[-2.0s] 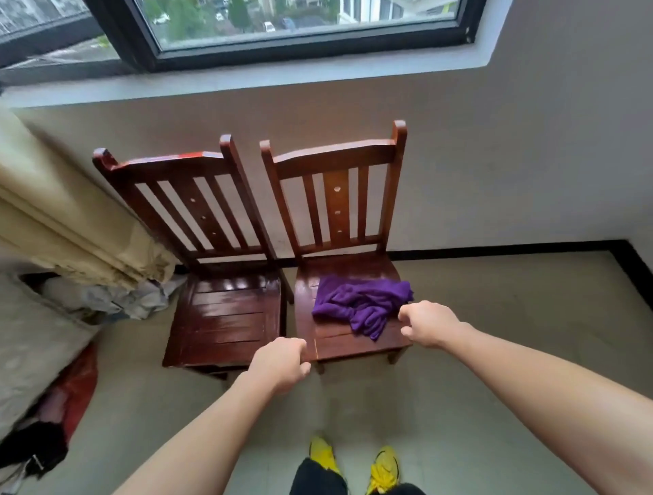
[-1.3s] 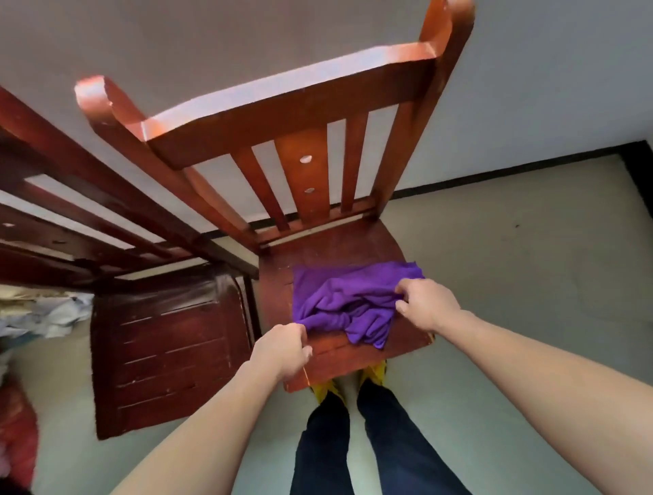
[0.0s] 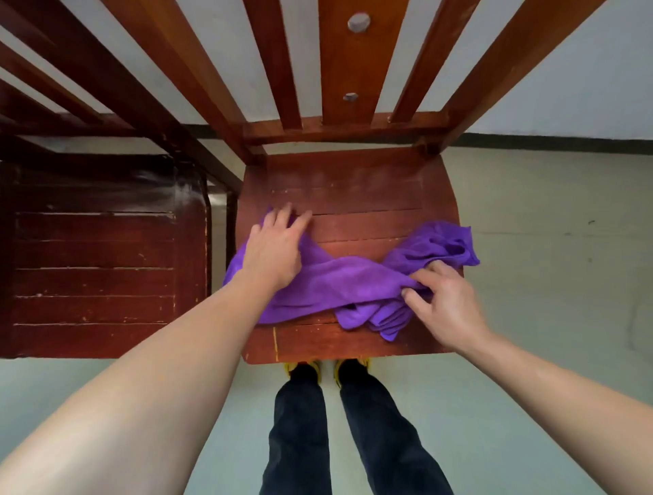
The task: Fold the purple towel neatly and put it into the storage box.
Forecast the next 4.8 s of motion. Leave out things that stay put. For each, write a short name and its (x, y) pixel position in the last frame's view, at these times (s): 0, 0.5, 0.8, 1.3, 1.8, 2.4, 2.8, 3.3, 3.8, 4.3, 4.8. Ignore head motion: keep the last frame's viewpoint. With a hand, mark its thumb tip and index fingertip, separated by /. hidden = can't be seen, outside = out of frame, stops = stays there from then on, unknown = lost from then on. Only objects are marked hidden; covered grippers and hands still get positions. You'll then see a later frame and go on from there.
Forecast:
purple towel: (352, 283) (319, 281) (259, 272) (135, 262) (149, 243) (156, 235) (157, 242) (163, 234) (169, 248) (146, 255) (190, 254)
left hand: (291, 251)/(304, 213) (205, 290)/(189, 282) (78, 321)/(114, 288) outside (25, 230)/(27, 256) (19, 273)/(16, 278) outside (57, 210)/(45, 186) (48, 362)/(42, 350) (104, 290)/(112, 282) (341, 329)/(339, 356)
right hand: (405, 290)/(407, 286) (367, 249)/(372, 246) (265, 232)/(275, 221) (163, 196)/(181, 189) (149, 225)/(156, 205) (181, 254)/(190, 255) (178, 285)/(182, 246) (144, 284)/(135, 241) (152, 353)/(156, 334) (228, 269)/(238, 250) (383, 189)/(395, 181)

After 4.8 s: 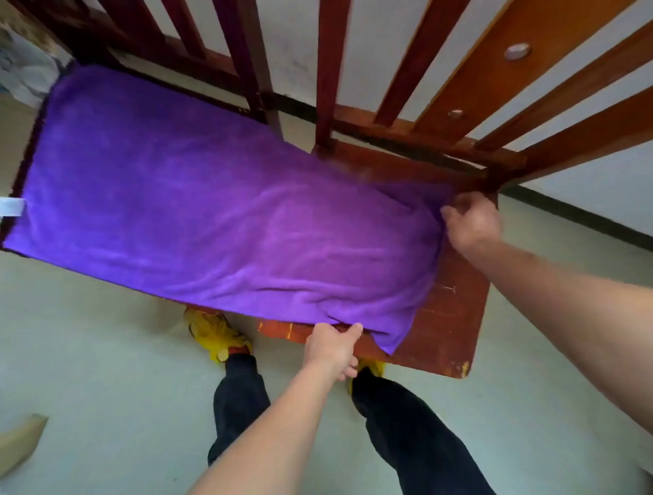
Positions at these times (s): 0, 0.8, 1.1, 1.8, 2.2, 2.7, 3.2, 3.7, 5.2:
purple towel: (240, 209) (256, 222) (275, 231) (276, 232) (166, 248) (73, 214) (93, 191) (118, 182) (109, 187)
left hand: (361, 326)/(353, 350) (382, 347)/(374, 341) (421, 346)/(410, 353) (377, 379)/(355, 375) (196, 365)/(189, 371) (25, 286)/(23, 297) (8, 255)/(22, 260) (41, 240)/(39, 253) (135, 296)/(118, 308)
right hand: (443, 207)/(453, 204) (456, 212)/(463, 214) (480, 186)/(487, 186) (475, 165)/(483, 176) (283, 77)/(308, 95) (84, 24)/(85, 22) (58, 60)/(55, 52) (67, 64)/(73, 71) (224, 143)/(223, 147)

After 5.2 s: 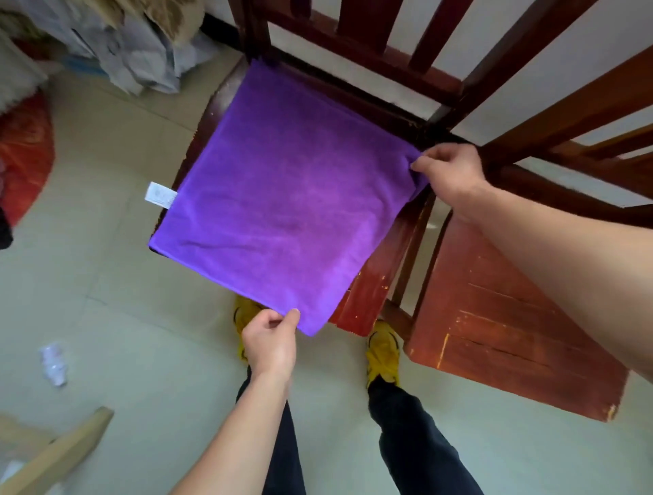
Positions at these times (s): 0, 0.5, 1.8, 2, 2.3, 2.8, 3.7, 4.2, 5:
purple towel: (291, 199) (298, 204) (312, 210) (280, 202) (249, 195) (258, 180) (269, 193) (250, 236) (262, 188)
left hand: (296, 312)/(289, 326) (323, 312)/(320, 308) (309, 351)/(296, 356) (233, 322)/(229, 327) (172, 276)/(171, 280) (201, 221)/(207, 217) (204, 244)/(184, 246) (191, 295)/(166, 290) (201, 138)/(207, 145)
right hand: (413, 162)/(417, 167) (427, 146)/(427, 150) (447, 130)/(466, 108) (395, 84)/(407, 63) (295, 52)/(294, 30) (273, 120)/(261, 117) (261, 275)/(272, 302) (283, 315)/(299, 323) (335, 142)/(328, 154)

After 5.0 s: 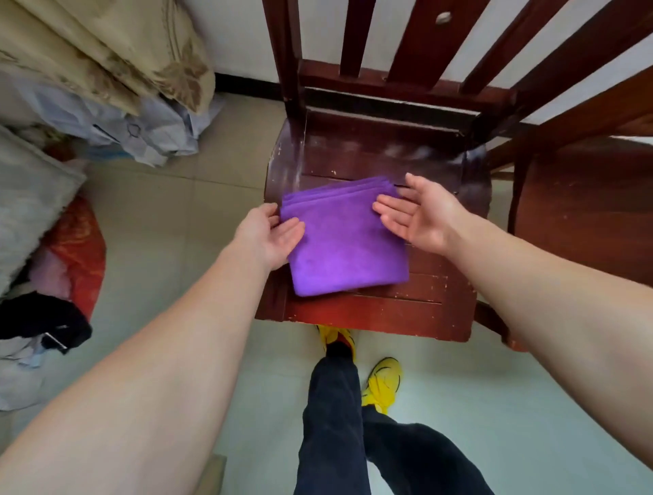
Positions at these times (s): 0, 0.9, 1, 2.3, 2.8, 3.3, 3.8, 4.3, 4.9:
purple towel: (345, 238) (342, 235) (341, 236) (346, 222) (341, 226) (341, 228) (341, 233) (408, 292) outside
left hand: (280, 210)/(287, 215) (315, 277)/(322, 280) (314, 276)/(322, 280) (300, 215)/(286, 202) (326, 240)/(311, 210) (326, 241)/(309, 204) (284, 252)/(269, 226) (396, 263)/(363, 231) outside
right hand: (403, 178)/(394, 188) (391, 253)/(383, 258) (393, 255)/(383, 259) (386, 192)/(399, 189) (364, 218)/(364, 194) (362, 219)/(365, 191) (341, 246)/(341, 197) (392, 321)/(405, 294) outside

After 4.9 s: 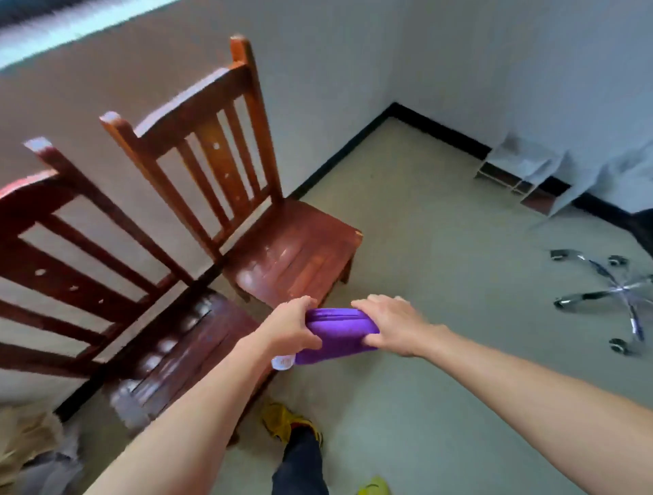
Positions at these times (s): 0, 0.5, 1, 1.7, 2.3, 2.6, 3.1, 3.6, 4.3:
purple towel: (335, 333) outside outside outside hidden hidden hidden hidden hidden
left hand: (317, 344)/(318, 310) (637, 284)/outside outside unknown
right hand: (359, 336)/(353, 307) outside outside unknown

